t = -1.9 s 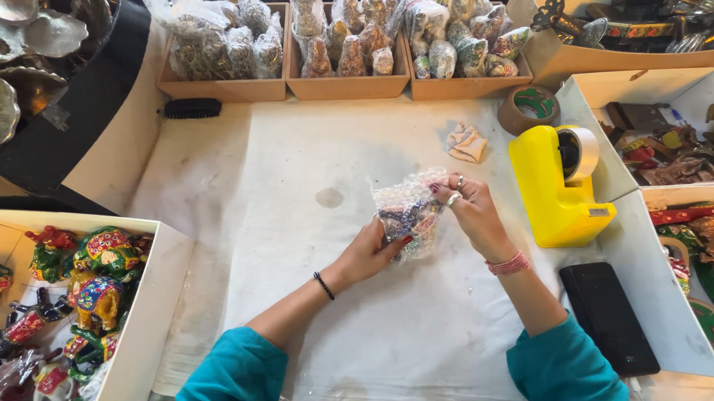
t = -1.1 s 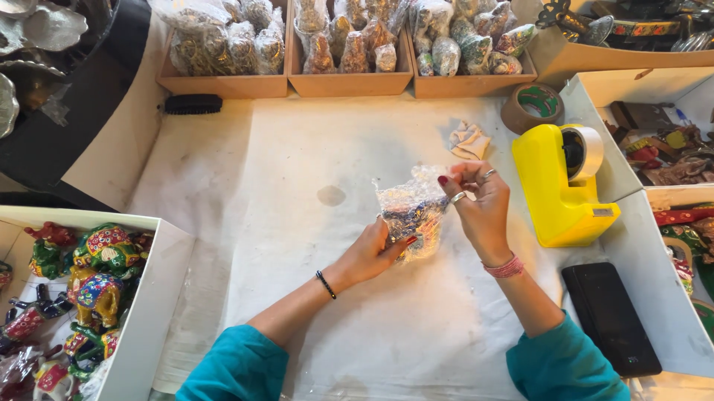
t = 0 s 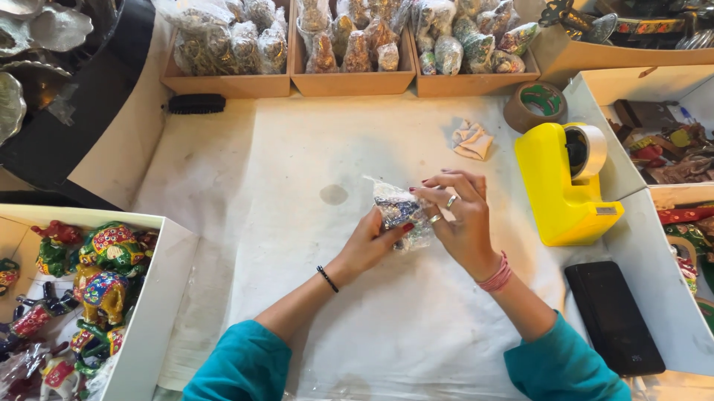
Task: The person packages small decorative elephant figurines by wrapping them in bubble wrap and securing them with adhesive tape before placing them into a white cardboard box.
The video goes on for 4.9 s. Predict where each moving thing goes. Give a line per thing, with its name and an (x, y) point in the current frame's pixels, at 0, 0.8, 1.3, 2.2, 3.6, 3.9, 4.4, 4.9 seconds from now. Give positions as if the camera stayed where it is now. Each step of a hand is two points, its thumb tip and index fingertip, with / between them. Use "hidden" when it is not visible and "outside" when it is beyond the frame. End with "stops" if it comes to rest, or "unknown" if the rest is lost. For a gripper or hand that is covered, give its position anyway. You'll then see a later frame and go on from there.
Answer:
bubble-wrapped painted elephant figurine: (400, 214) (402, 216) (402, 215) (391, 206) (410, 234) stops
left hand: (409, 227)/(405, 219) (406, 227)/(402, 218) (405, 225)/(401, 218) (395, 208)/(401, 201) (421, 240)/(407, 230) (417, 238)/(414, 216) (416, 242)/(417, 216) (409, 239)/(418, 214)
right hand: (427, 203)/(417, 188) (423, 213)/(418, 199) (415, 217)/(412, 200) (401, 249)/(404, 211) (415, 215)/(413, 210) (425, 230)/(416, 225) (435, 245)/(422, 239) (426, 253)/(417, 234)

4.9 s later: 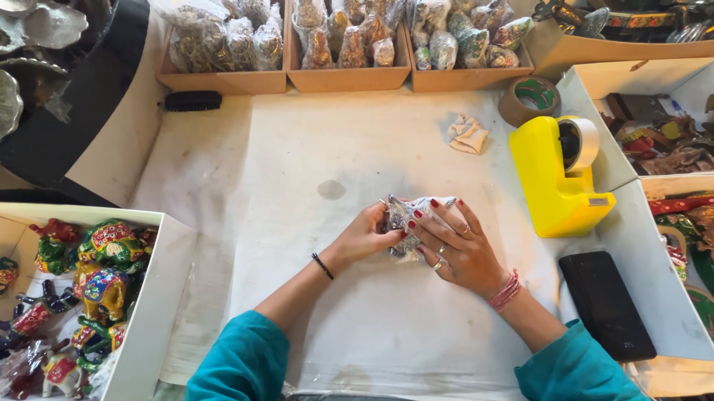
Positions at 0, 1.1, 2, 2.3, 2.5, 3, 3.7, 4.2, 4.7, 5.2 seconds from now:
bubble-wrapped painted elephant figurine: (408, 225) (401, 207) (398, 201) (397, 194) (397, 198) (396, 200) (399, 201) (402, 202) (405, 203) (416, 216)
left hand: (405, 233)/(413, 208) (392, 203)/(392, 195) (390, 199)/(390, 184) (395, 204)/(390, 188) (396, 202)/(393, 188) (392, 201)/(390, 187) (400, 208)/(394, 193) (405, 212)/(398, 195) (403, 210)/(399, 196) (419, 220)/(415, 208)
right hand: (422, 246)/(413, 227) (454, 223)/(465, 204) (518, 187)/(527, 181) (405, 229)/(414, 216) (415, 217)/(418, 213) (424, 233)/(419, 221) (417, 233)/(420, 227) (421, 230)/(422, 217) (419, 225)/(416, 217) (442, 198)/(456, 183)

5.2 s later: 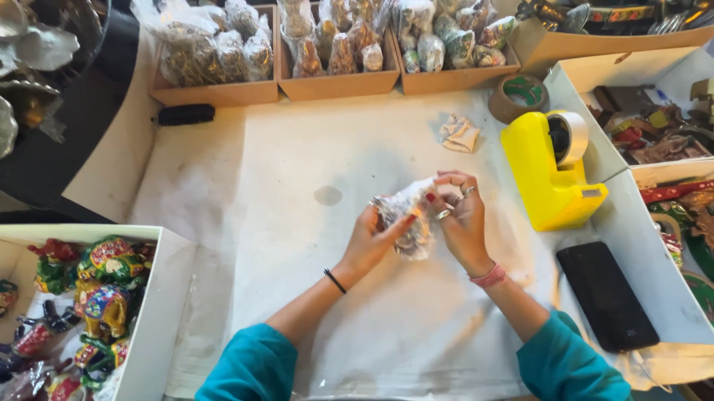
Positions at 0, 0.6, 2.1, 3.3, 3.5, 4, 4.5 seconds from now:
bubble-wrapped painted elephant figurine: (406, 215) (390, 203) (397, 202) (370, 187) stops
left hand: (409, 218)/(404, 208) (387, 205)/(386, 197) (397, 216)/(387, 196) (368, 199)/(357, 182) stops
right hand: (430, 196)/(442, 179) (409, 243)/(407, 221) (420, 220)/(426, 192) (589, 176)/(596, 178) (606, 177)/(607, 180) (595, 210)/(618, 198) (540, 225)/(549, 209)

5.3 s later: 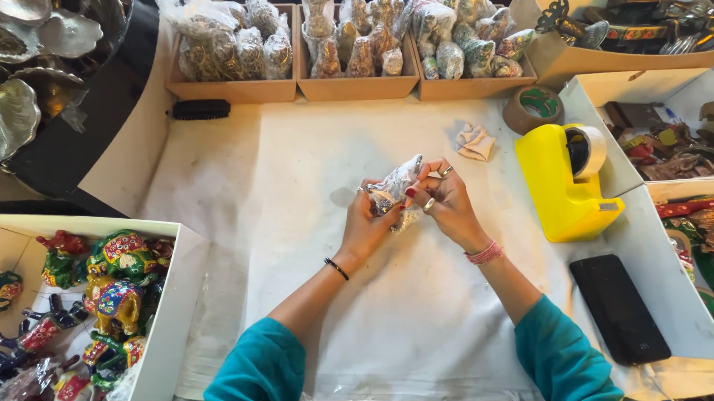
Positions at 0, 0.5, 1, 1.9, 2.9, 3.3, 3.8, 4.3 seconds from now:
left hand: (401, 207)/(389, 187) (402, 204)/(391, 185) (399, 206)/(390, 183) (391, 199)/(377, 179) (391, 202)/(382, 178) (392, 203)/(384, 179) (390, 202)/(383, 179) (380, 195)/(383, 183)
right hand: (411, 190)/(423, 177) (408, 195)/(423, 194) (416, 213)/(433, 202) (410, 193)/(422, 188) (412, 205)/(417, 194) (400, 209)/(418, 193) (397, 209)/(416, 196) (398, 205)/(418, 204)

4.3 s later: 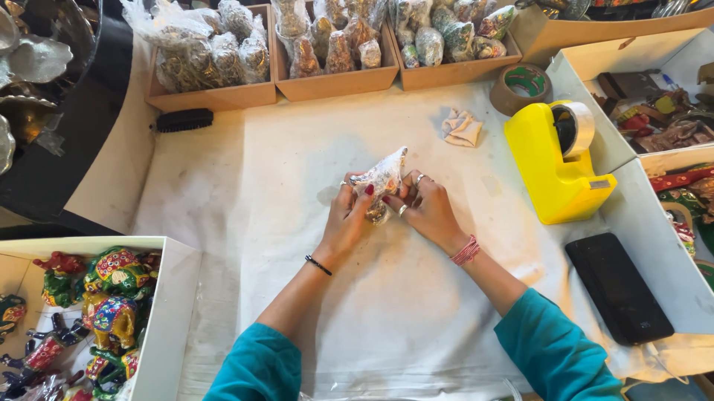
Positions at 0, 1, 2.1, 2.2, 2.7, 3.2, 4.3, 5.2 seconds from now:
left hand: (369, 192)/(371, 179) (377, 191)/(375, 175) (378, 190)/(373, 181) (378, 189)/(373, 180) (380, 190)/(374, 181) (379, 192)/(374, 181) (388, 197)/(378, 185) (392, 199)/(380, 179)
right hand: (387, 200)/(408, 197) (391, 191)/(389, 184) (584, 142)/(588, 137) (604, 160)/(611, 159) (620, 186)/(619, 186) (601, 202)/(610, 201) (399, 188)/(401, 197) (393, 190)/(400, 193)

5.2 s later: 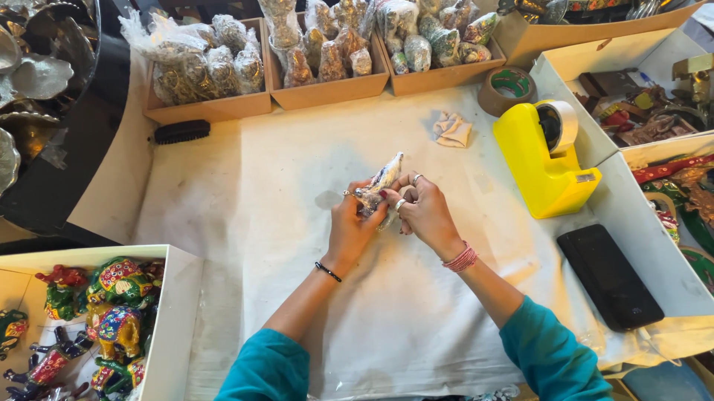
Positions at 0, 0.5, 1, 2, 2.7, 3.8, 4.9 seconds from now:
bubble-wrapped painted elephant figurine: (380, 189) (384, 191) (377, 182) (400, 175) (389, 182) (465, 19) (425, 8)
left hand: (386, 201)/(373, 182) (387, 209)/(377, 187) (367, 200)/(361, 176) (386, 201)/(362, 168) (382, 205)/(357, 171) (407, 231)/(390, 189) (405, 229)/(391, 187)
right hand: (386, 192)/(393, 195) (393, 204)/(410, 184) (403, 198)/(412, 184) (420, 196)/(421, 172) (417, 191)/(414, 176) (441, 18)/(462, 10) (405, 18)/(429, 4)

